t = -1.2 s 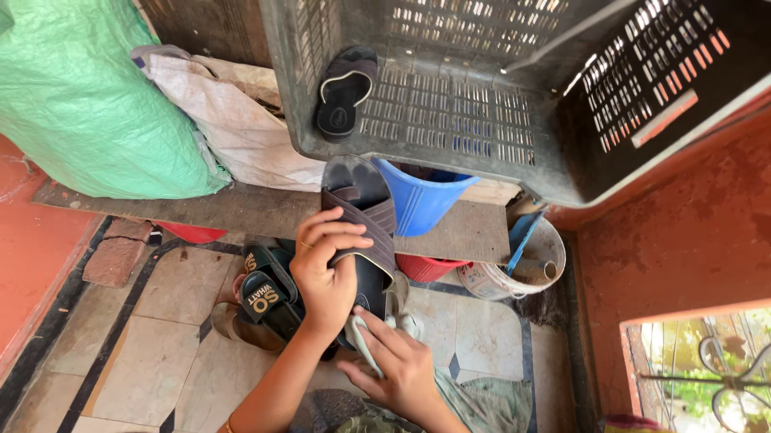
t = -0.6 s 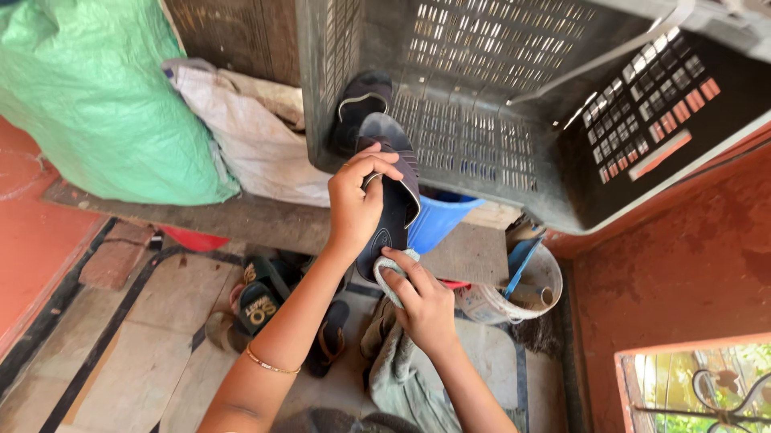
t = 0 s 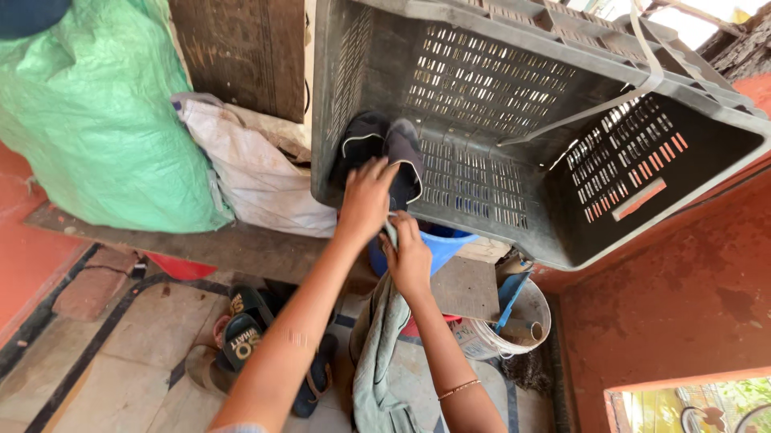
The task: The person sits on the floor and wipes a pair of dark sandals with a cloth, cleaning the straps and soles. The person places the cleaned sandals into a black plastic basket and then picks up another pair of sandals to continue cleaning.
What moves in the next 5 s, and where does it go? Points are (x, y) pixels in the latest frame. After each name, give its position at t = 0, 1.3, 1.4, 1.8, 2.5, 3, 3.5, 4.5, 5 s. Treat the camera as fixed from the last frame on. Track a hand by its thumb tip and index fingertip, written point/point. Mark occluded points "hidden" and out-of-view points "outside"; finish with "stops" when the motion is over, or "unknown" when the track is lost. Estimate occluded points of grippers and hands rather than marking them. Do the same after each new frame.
pale grey-green cloth: (381, 343) (413, 301) (415, 302) (413, 309) (413, 309) (413, 313) (415, 326) (379, 343) (390, 361)
left hand: (385, 194)/(397, 169) (398, 213)/(397, 182) (398, 209)/(397, 179) (397, 207)/(396, 178) (381, 203)/(389, 183) (381, 206)/(391, 190) (385, 204)/(392, 189) (359, 220)/(354, 183) (356, 240)/(360, 195)
right hand: (383, 239)/(392, 219) (417, 191)/(404, 171) (416, 187)/(405, 168) (415, 186)/(405, 169) (413, 188)/(413, 167) (409, 177)/(418, 158) (426, 197)/(427, 170) (381, 237)/(375, 201) (390, 245)/(379, 200)

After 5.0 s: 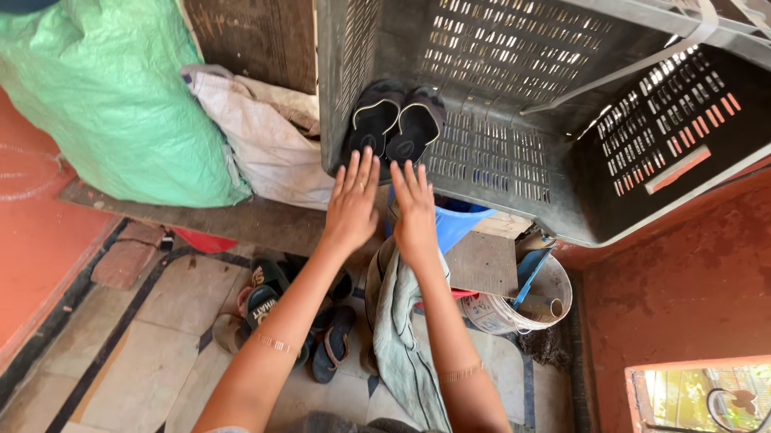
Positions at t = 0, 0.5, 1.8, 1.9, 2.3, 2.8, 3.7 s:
pale grey-green cloth: (404, 331) (396, 346) (389, 352) (384, 353) (385, 352) (386, 349) (407, 378)
dark green SO WHATT slide sandal: (265, 310) (265, 310) (265, 310) (265, 310) (275, 301) (272, 296) (305, 297)
left hand: (371, 207)/(375, 159) (369, 268)/(378, 263) (292, 354)/(283, 326) (291, 352)/(282, 324) (293, 343)/(294, 321) (297, 333)/(287, 310) (323, 312)/(325, 310)
right hand: (406, 213)/(395, 165) (378, 292)/(388, 261) (320, 346)/(322, 329) (319, 345)/(321, 330) (320, 346)/(323, 330) (331, 339)/(336, 325) (353, 311)/(339, 277)

